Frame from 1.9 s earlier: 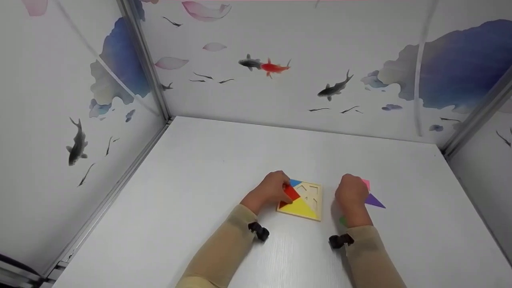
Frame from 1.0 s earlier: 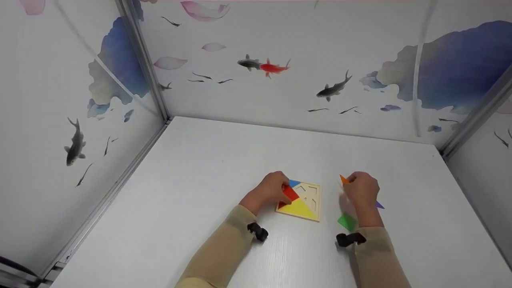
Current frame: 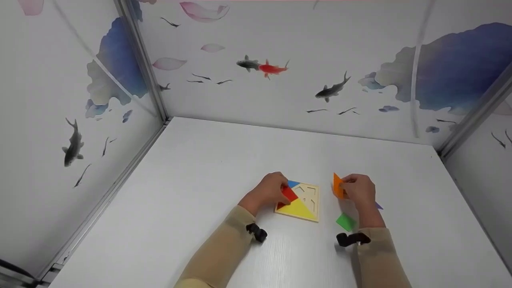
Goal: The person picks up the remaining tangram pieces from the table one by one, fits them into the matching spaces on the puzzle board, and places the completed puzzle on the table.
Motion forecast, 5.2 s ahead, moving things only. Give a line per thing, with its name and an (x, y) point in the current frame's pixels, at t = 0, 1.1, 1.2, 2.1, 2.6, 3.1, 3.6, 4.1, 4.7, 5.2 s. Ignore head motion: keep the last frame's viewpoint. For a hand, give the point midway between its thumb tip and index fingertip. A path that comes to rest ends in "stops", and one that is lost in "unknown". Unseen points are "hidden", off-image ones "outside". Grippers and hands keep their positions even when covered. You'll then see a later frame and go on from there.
orange parallelogram tangram piece: (338, 186) (327, 188) (325, 189) (322, 191) (320, 192) (319, 194) (317, 194) (316, 195) stops
right hand: (342, 183) (332, 184) (331, 185) (327, 188) (325, 190) (324, 190) (322, 192) (321, 192) stops

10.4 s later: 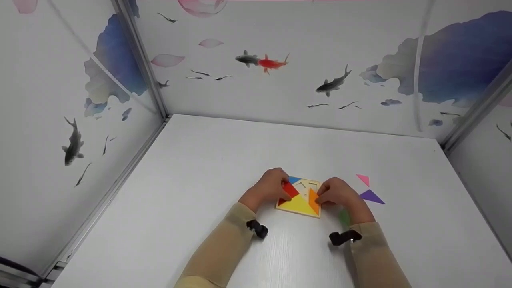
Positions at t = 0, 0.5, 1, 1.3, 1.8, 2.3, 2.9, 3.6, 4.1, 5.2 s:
right hand: (320, 199) (319, 199) (320, 199) (319, 199) (325, 197) (337, 205) stops

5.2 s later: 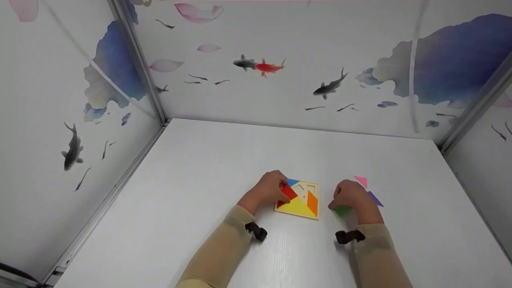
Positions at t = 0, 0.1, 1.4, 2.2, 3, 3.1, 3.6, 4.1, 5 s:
green square tangram piece: (342, 210) (342, 210) (332, 205) (328, 198) (322, 191) (321, 191) (319, 189) (317, 187) (314, 183)
right hand: (335, 204) (335, 204) (334, 198) (333, 191) (329, 185) (328, 184) (326, 182) (326, 181) (322, 180)

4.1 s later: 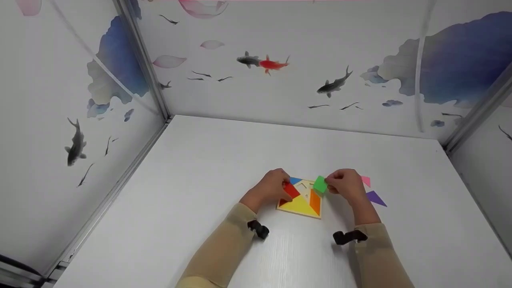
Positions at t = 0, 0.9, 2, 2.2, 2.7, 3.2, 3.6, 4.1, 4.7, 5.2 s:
green square tangram piece: (320, 186) (316, 182) (312, 181) (310, 181) (307, 183) (305, 184) (304, 184) stops
right hand: (329, 180) (325, 179) (322, 180) (320, 180) (318, 181) (316, 182) (315, 182) (313, 183) stops

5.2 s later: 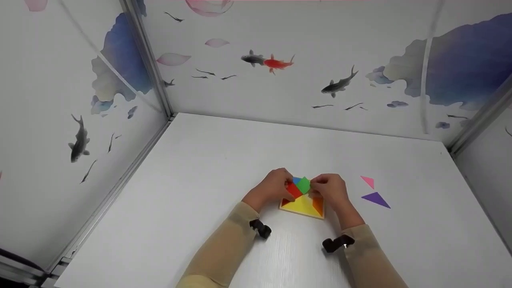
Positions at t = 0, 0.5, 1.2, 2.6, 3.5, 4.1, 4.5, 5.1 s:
right hand: (313, 184) (314, 184) (316, 185) (316, 185) (316, 184) (329, 178) (338, 175) (347, 173)

